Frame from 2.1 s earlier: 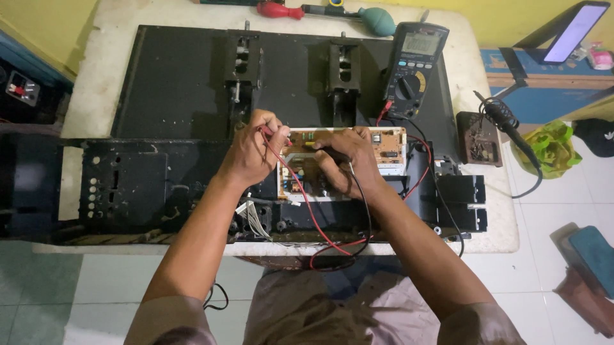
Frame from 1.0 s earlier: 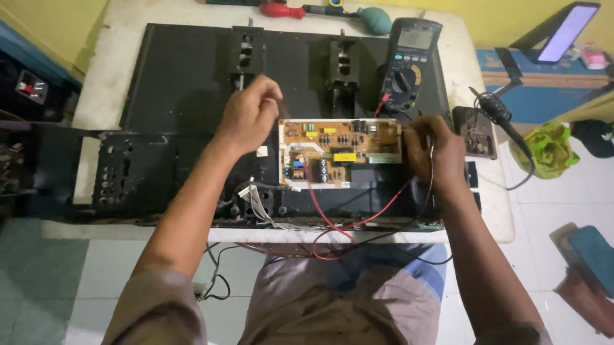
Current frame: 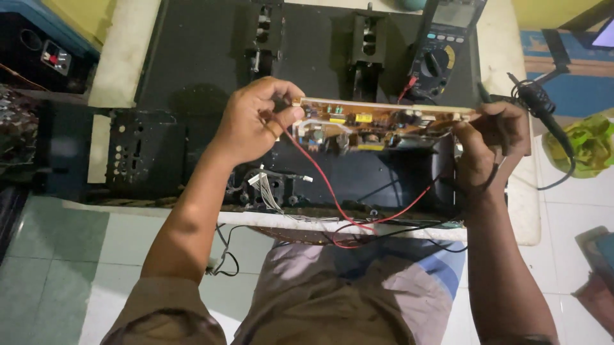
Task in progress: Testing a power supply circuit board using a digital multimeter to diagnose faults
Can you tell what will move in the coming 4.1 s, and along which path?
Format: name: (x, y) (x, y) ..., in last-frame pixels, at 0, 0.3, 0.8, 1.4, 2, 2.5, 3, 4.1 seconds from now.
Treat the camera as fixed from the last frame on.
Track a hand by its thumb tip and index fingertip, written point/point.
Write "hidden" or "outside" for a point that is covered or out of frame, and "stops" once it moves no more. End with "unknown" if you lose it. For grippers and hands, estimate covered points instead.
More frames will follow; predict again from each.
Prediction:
power supply circuit board: (379, 125) (380, 124) (365, 142) (362, 154) (364, 125) (363, 127) stops
red multimeter probe: (272, 118) (268, 141) (270, 154) (270, 156) (289, 139) (281, 182) stops
black multimeter probe: (497, 129) (496, 141) (454, 126) (443, 131) (432, 137) (482, 205) (457, 206) (456, 205)
left hand: (300, 110)/(300, 102) (297, 117)/(297, 108) (288, 157)/(279, 147) (285, 164)/(293, 150) (301, 153)/(296, 136) (290, 173)/(285, 181) (296, 173)/(290, 174) (292, 174)/(288, 166)
right hand: (463, 125)/(485, 113) (464, 129)/(474, 119) (459, 138)/(450, 122) (419, 162)/(431, 134) (405, 148)/(414, 126) (464, 197)/(463, 193) (437, 223)/(434, 215) (437, 220)/(433, 212)

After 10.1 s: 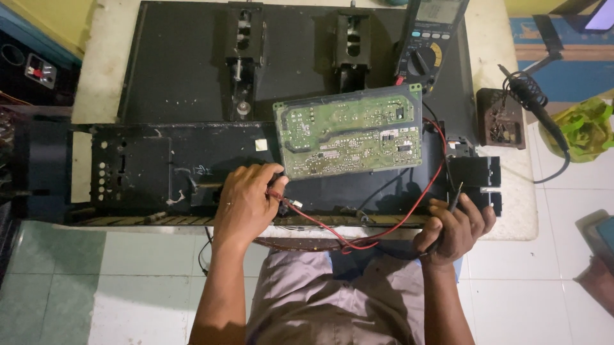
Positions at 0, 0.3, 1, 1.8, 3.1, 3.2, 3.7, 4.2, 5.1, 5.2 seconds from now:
red multimeter probe: (272, 193) (273, 193) (248, 188) (358, 125) stops
black multimeter probe: (454, 203) (454, 203) (468, 202) (425, 131) (419, 135) stops
left hand: (285, 181)/(280, 170) (286, 181)/(280, 171) (260, 173)/(264, 139) (377, 130)/(379, 118) (376, 128)/(370, 122) stops
right hand: (435, 220)/(430, 213) (434, 220)/(429, 213) (447, 218)/(446, 206) (427, 134)/(427, 126) (419, 138)/(421, 131) stops

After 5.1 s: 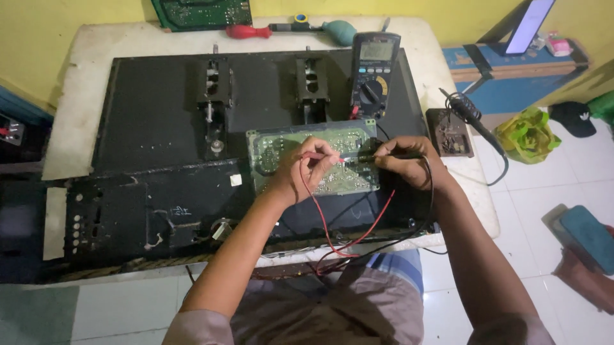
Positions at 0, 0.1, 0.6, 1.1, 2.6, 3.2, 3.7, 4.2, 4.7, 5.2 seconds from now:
red multimeter probe: (321, 156) (322, 156) (299, 147) (301, 152) stops
left hand: (337, 157)/(331, 153) (337, 156)/(330, 152) (310, 141)/(302, 129) (312, 148)/(304, 136) (312, 147)/(301, 146) stops

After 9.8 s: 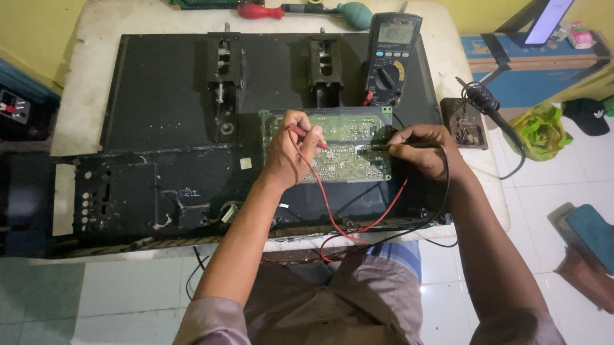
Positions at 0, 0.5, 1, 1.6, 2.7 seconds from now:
red multimeter probe: (307, 136) (306, 135) (307, 136) (291, 132) (295, 136)
left hand: (318, 127)/(308, 128) (317, 127)/(309, 128) (317, 127)/(308, 128) (301, 122)/(294, 121) (305, 125)/(297, 123)

